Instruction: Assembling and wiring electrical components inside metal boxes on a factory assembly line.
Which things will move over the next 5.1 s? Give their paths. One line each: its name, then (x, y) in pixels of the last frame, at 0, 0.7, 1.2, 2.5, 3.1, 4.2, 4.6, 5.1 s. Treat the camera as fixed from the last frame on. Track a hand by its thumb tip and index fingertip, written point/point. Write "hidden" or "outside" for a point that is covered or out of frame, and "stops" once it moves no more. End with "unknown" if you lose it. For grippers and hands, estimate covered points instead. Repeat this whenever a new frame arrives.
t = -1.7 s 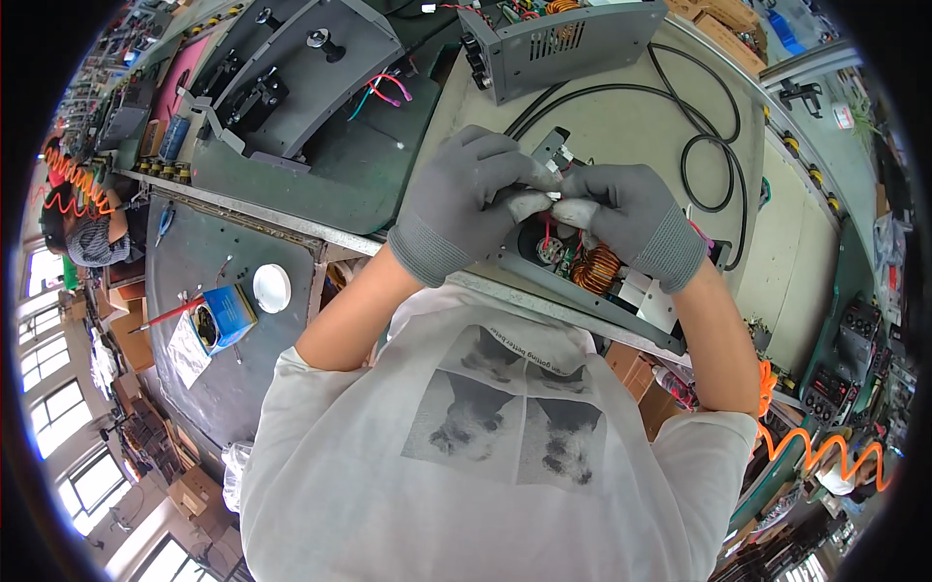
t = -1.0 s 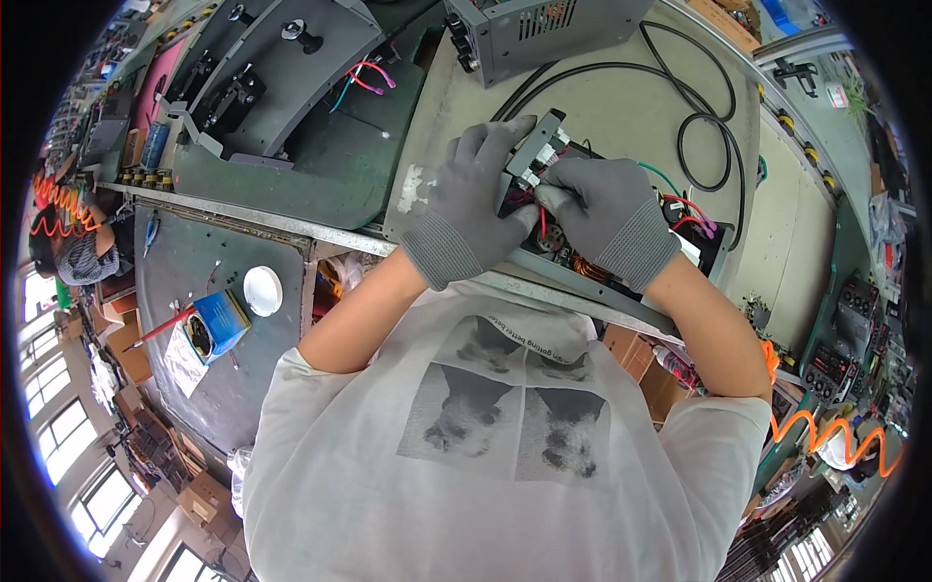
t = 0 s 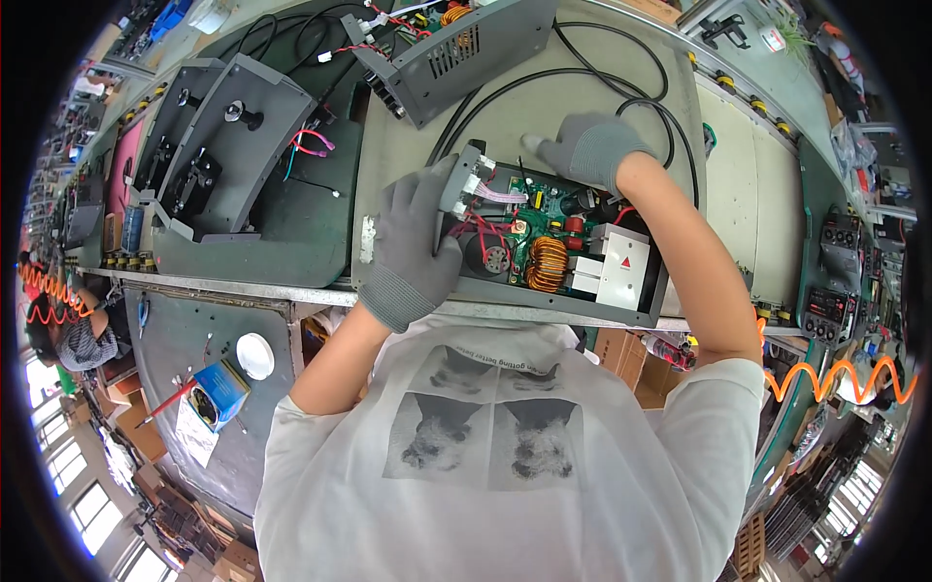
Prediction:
open gray metal box with circuit board: (454, 44) (454, 44) (454, 44) (454, 44) (454, 44) (454, 44) (454, 44) (475, 27)
left hand: (439, 237)/(448, 158) (465, 150)/(461, 132) (458, 137)/(456, 153) (458, 165)/(469, 144) (466, 176)/(467, 147) (467, 181)/(462, 154) (443, 163)/(434, 135) (436, 79)/(441, 52)
right hand: (532, 147)/(571, 156) (497, 152)/(484, 133) (501, 173)/(488, 145) (508, 169)/(511, 156) (517, 171)/(514, 158) (500, 171)/(496, 164) (501, 166)/(499, 144) (541, 53)/(548, 29)

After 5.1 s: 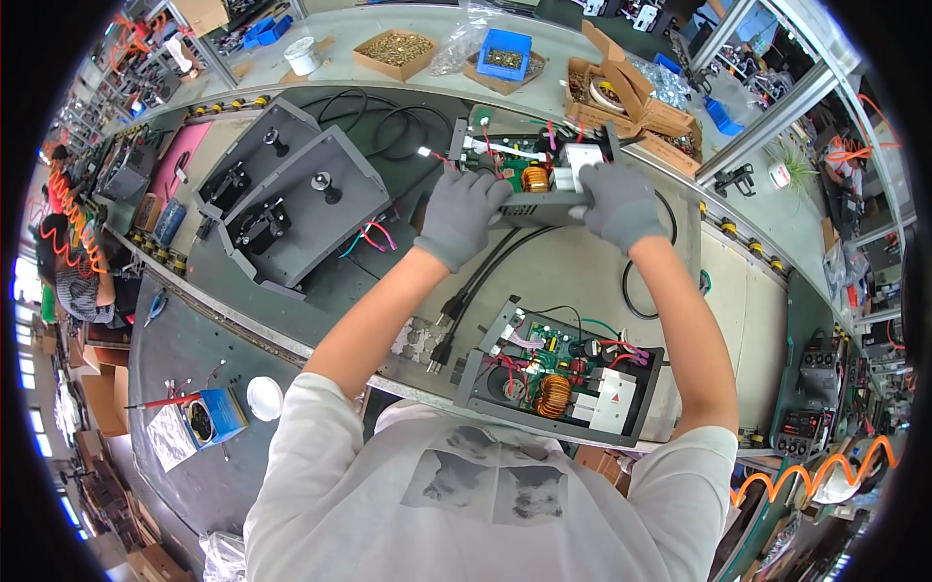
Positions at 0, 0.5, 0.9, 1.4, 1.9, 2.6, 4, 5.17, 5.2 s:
open gray metal box with circuit board: (533, 175) (541, 211) (550, 230) (534, 217) (534, 215) (535, 221) (529, 221) stops
white ribbon cable: (505, 148) (520, 181) (515, 147) stops
left hand: (493, 214)/(503, 193) (481, 235)/(493, 232) (478, 223)/(491, 214) (482, 178)/(477, 166) (468, 188)/(472, 191) (514, 196)/(483, 181) (463, 178)/(467, 175) stops
right hand: (580, 208)/(589, 188) (564, 198)/(569, 185) (559, 189)/(553, 188) (501, 171)/(498, 164) (514, 176)/(520, 186) (507, 178)/(506, 168) (507, 186)/(505, 184) (503, 185)/(496, 179) (503, 184)/(496, 178)

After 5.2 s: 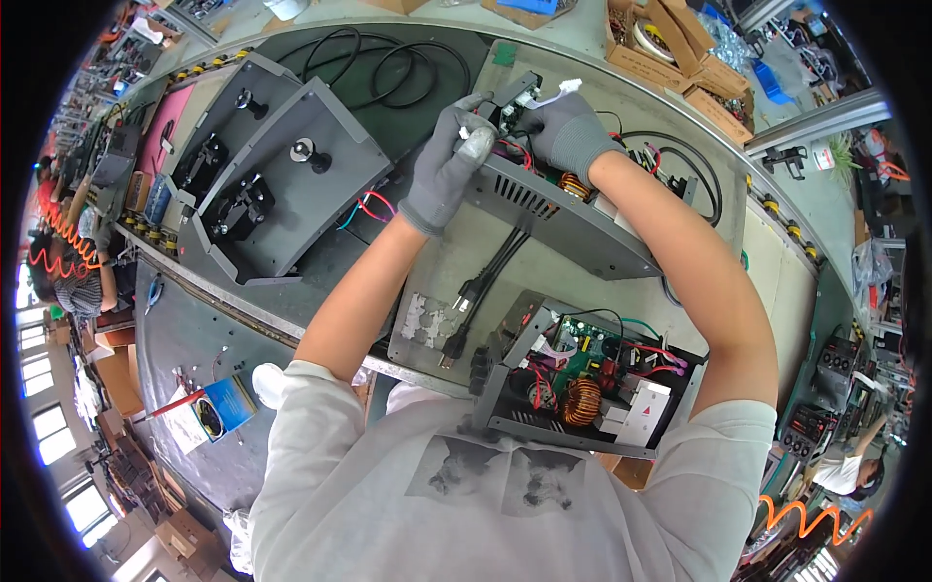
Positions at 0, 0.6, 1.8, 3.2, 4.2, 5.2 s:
left hand: (485, 139)/(489, 132) (470, 121)/(480, 88) (482, 114)/(484, 93) (488, 119)/(480, 94) (514, 130)/(511, 116) (508, 130)/(507, 121)
right hand: (533, 140)/(524, 131) (532, 128)/(533, 134) (537, 142)/(534, 138) (588, 148)/(575, 152) (562, 134)/(558, 126) (552, 122)/(533, 113)

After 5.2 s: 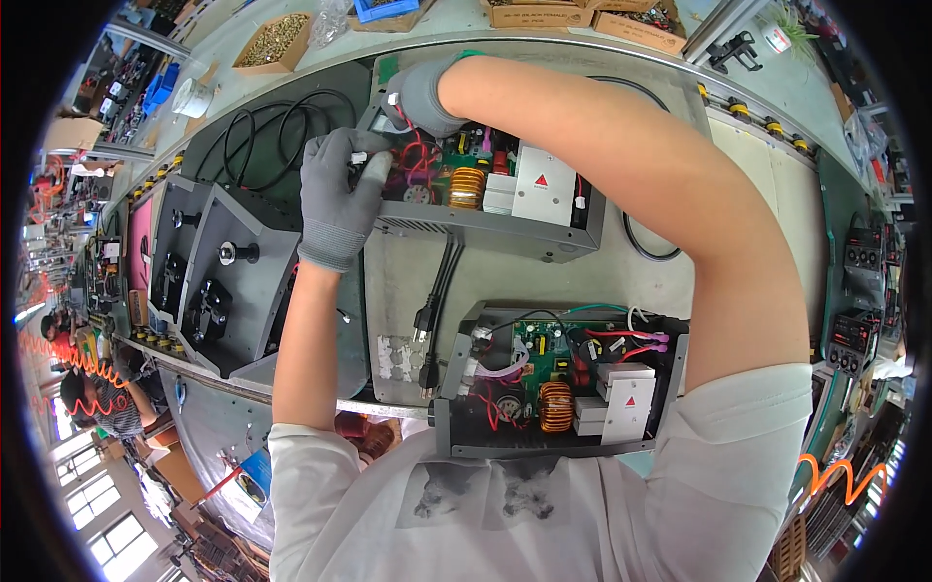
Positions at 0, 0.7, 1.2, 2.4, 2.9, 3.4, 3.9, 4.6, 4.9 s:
left hand: (383, 158)/(378, 150) (384, 157)/(378, 150) (386, 145)/(372, 128) (380, 105)/(378, 93) (396, 97)/(396, 78) (386, 110)/(395, 91) (394, 107)/(381, 82) (397, 107)/(390, 92) (397, 106)/(389, 92)
right hand: (443, 121)/(425, 119) (446, 137)/(450, 132) (435, 108)/(436, 98) (429, 112)/(447, 120) (415, 112)/(410, 116) (410, 120)/(420, 107) (445, 120)/(440, 113) (440, 108)/(438, 103) (441, 109)/(435, 104)

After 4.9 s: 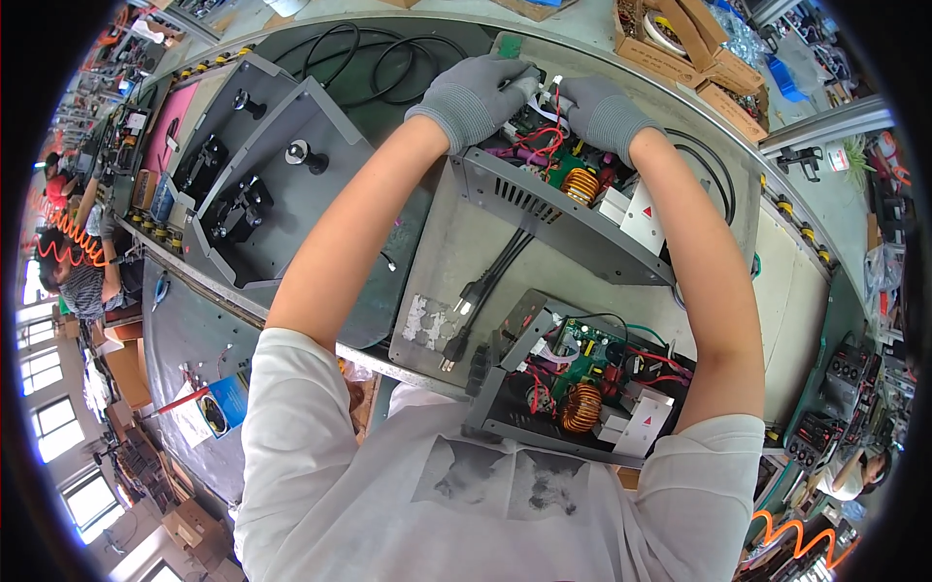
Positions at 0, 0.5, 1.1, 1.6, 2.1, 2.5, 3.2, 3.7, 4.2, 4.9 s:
left hand: (532, 85)/(521, 69) (533, 86)/(522, 67) (529, 86)/(521, 68) (530, 85)/(522, 67) (535, 94)/(529, 71) (527, 92)/(515, 72) (523, 95)/(537, 75) (520, 97)/(515, 82) (497, 69)/(509, 56) (507, 79)/(522, 61)
right hand: (559, 105)/(552, 98) (563, 115)/(557, 103) (556, 104)/(550, 99) (558, 108)/(554, 101) (558, 108)/(562, 109) (565, 95)/(565, 90) (534, 93)/(542, 116) (554, 106)/(543, 95) (536, 123)/(534, 118) (520, 130)/(538, 130)

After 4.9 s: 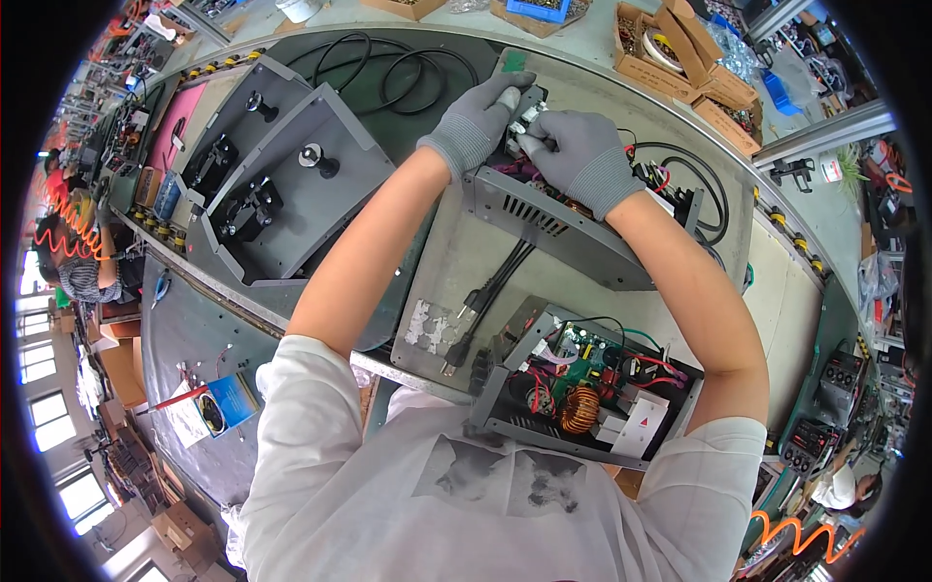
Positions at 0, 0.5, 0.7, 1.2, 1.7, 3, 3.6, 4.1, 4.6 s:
left hand: (513, 94)/(528, 78) (516, 93)/(531, 83) (518, 97)/(531, 86) (531, 103)/(523, 79) (537, 114)/(525, 83) (524, 92)/(519, 83) (514, 98)/(512, 70) (517, 98)/(516, 69) (533, 114)/(522, 79)
right hand: (524, 143)/(541, 144) (531, 139)/(537, 138) (529, 136)/(535, 133) (572, 96)/(584, 95) (599, 112)/(616, 106) (551, 97)/(540, 89) (551, 114)/(559, 114) (551, 111)/(556, 109) (562, 101)/(549, 82)

